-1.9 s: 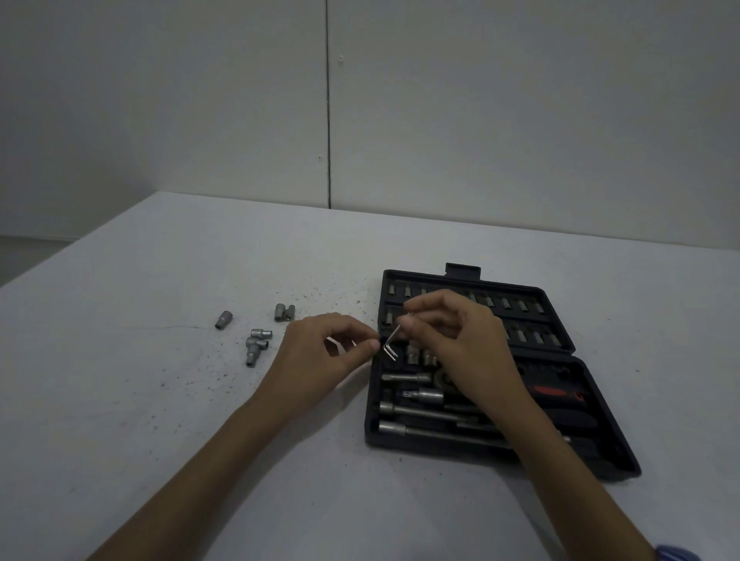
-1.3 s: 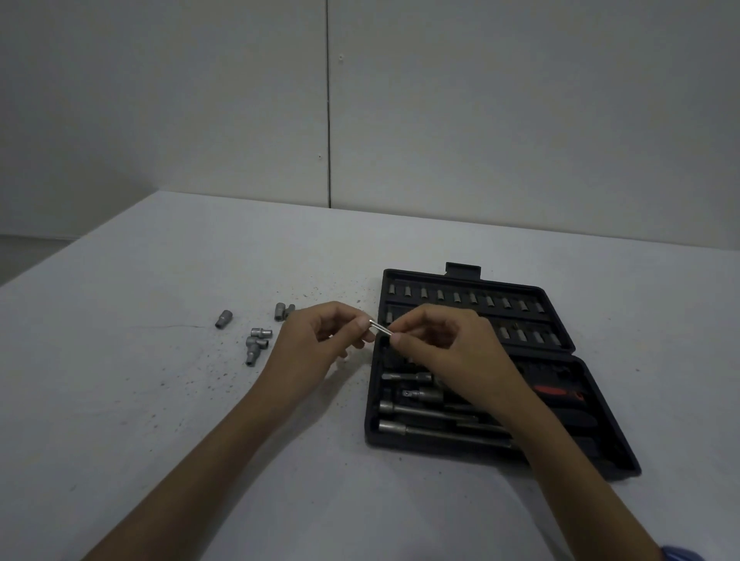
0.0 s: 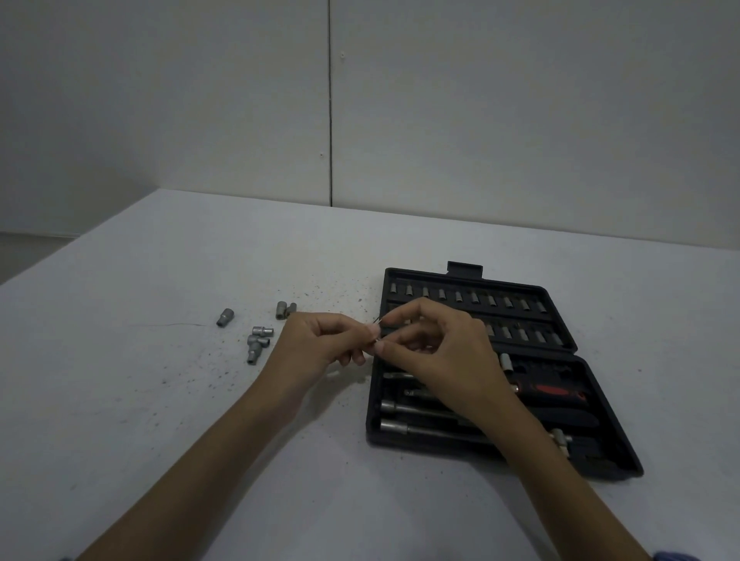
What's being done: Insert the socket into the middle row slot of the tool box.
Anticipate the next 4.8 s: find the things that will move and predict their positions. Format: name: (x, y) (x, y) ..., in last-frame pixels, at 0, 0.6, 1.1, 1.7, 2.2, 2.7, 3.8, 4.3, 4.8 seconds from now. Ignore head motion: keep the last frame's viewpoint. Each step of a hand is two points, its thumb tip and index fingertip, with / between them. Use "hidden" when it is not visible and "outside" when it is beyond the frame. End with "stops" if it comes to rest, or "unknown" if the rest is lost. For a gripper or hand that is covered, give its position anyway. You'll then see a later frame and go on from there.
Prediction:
bunch of L-shaped hex keys: (375, 332) (393, 316) (397, 325) (399, 328) (396, 337) (389, 330) (385, 349) stops
left hand: (375, 327)/(379, 342) (391, 343)/(397, 339) (384, 344)/(392, 349) (380, 347)/(392, 354) (381, 349)/(394, 355) (373, 342)/(387, 350) (389, 359)/(378, 359) (388, 361)/(375, 360) (390, 369)/(380, 363)
right hand: (374, 345)/(381, 326) (390, 326)/(396, 313) (388, 330)/(392, 308) (392, 335)/(394, 302) (399, 328)/(404, 297) (414, 312)/(402, 305) (390, 333)/(383, 326) (413, 335)/(386, 329) (412, 343)/(389, 334)

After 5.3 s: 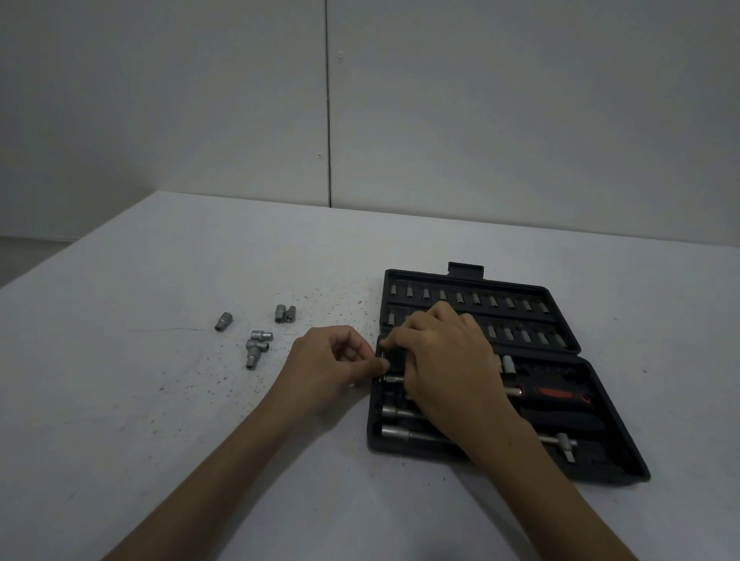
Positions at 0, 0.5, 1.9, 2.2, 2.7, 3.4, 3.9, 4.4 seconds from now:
left hand: (391, 368)/(378, 365) (387, 363)/(378, 359) (388, 367)/(377, 357) (386, 355)/(377, 351) (384, 361)/(375, 349) (364, 338)/(365, 338) (278, 318)/(287, 297) (275, 311)/(286, 296)
right hand: (408, 359)/(386, 355) (393, 389)/(386, 380) (423, 346)/(384, 329) (420, 362)/(387, 343) (417, 377)/(388, 348) (375, 342)/(359, 328) (322, 335)/(311, 320) (323, 339)/(311, 324)

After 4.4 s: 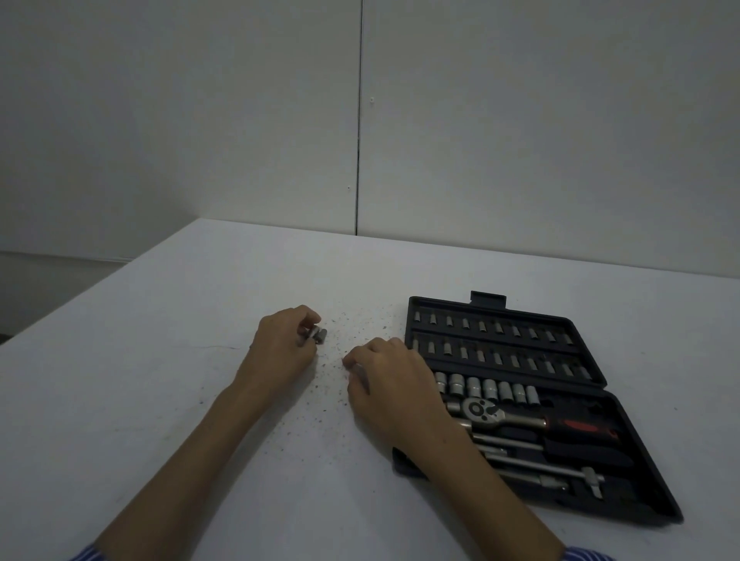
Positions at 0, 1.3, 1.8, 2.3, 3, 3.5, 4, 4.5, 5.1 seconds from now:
small silver socket: (311, 333) hidden (502, 367) (558, 391) (557, 397) (550, 398) stops
left hand: (305, 332)/(316, 319) (483, 344)/(484, 354) (481, 373)/(483, 366) (491, 392)/(495, 384) (491, 394)/(494, 387) (490, 393)/(493, 387) (486, 392)/(490, 384) (464, 379)/(468, 369) (365, 337)/(368, 329)
right hand: (351, 361)/(339, 346) (480, 362)/(475, 347) (504, 363)/(491, 354) (548, 381)/(548, 380) (547, 395)/(546, 388) (543, 399)/(542, 394) (541, 397)/(543, 393) (500, 382)/(493, 367) (395, 358)/(384, 346)

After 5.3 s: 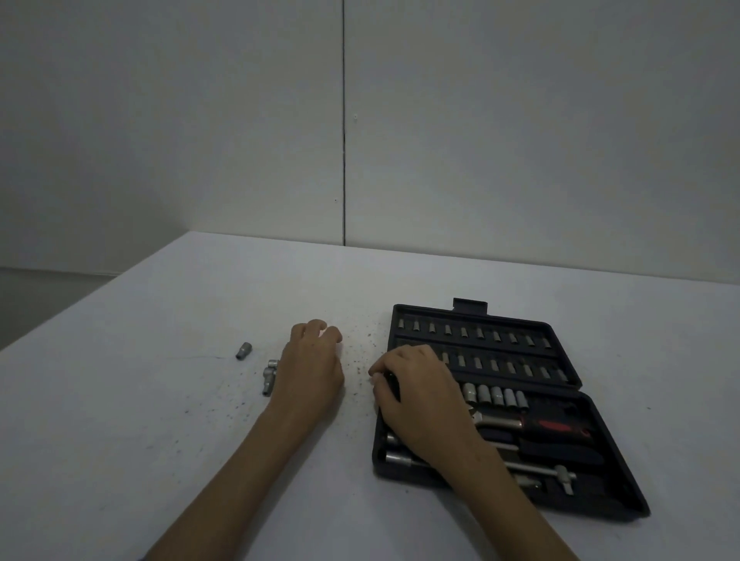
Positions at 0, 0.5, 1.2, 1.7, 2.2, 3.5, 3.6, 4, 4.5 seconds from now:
small silver socket: hidden hidden (437, 350) (460, 359) (484, 368) (534, 400) stops
left hand: (325, 346)/(336, 335) (316, 350)/(329, 348) (434, 340)/(441, 340) (456, 363)/(457, 360) (474, 391)/(486, 364) (497, 420)/(496, 398) (497, 422)/(496, 400) (496, 422)/(495, 399) (493, 417)/(494, 394)
right hand: (373, 366)/(366, 363) (373, 367)/(367, 366) (438, 368)/(437, 356) (450, 379)/(447, 367) (482, 375)/(481, 367) (538, 395)/(538, 393) (537, 398)/(539, 394) (524, 398)/(532, 394) (525, 388)/(525, 385)

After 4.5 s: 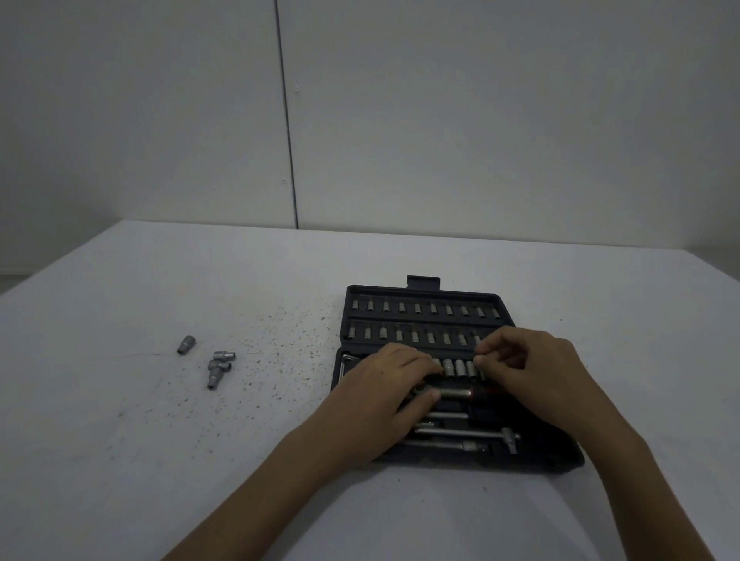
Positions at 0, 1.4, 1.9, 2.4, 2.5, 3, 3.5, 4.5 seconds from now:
small silver socket: hidden (213, 379) (270, 349) (379, 337) (393, 338) (417, 349) (493, 357) (493, 370)
left hand: (442, 389)/(444, 367) (214, 372)/(215, 372) (264, 341)/(273, 344) (371, 321)/(379, 325) (391, 326)/(397, 328) (400, 345)/(406, 347) (422, 378)/(431, 361) (423, 380)/(430, 365)
right hand: (474, 358)/(474, 355) (309, 376)/(302, 372) (313, 369)/(302, 361) (380, 350)/(378, 332) (397, 346)/(395, 334) (422, 347)/(416, 336) (488, 347)/(488, 345) (491, 372)/(492, 361)

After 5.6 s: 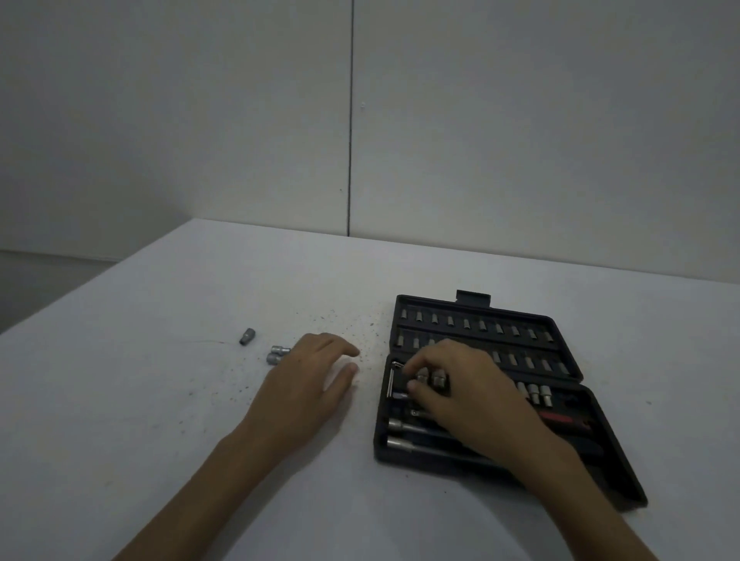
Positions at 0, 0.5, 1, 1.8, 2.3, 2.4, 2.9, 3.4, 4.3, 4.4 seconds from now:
small silver socket: (274, 359) (276, 360) (277, 360) (441, 370) (468, 373) (483, 370) (558, 391) stops
left hand: (356, 363)/(362, 355) (278, 361)/(288, 359) (283, 362)/(291, 364) (440, 353)/(443, 352) (448, 367)/(450, 366) (447, 370)/(450, 371) (449, 380)/(452, 373) stops
right hand: (405, 377)/(398, 372) (368, 378)/(363, 380) (369, 379)/(364, 383) (438, 378)/(441, 365) (461, 379)/(457, 366) (476, 375)/(476, 365) (549, 388)/(554, 384) (559, 397)/(562, 388) (553, 382)/(555, 385) (550, 380)/(552, 384)

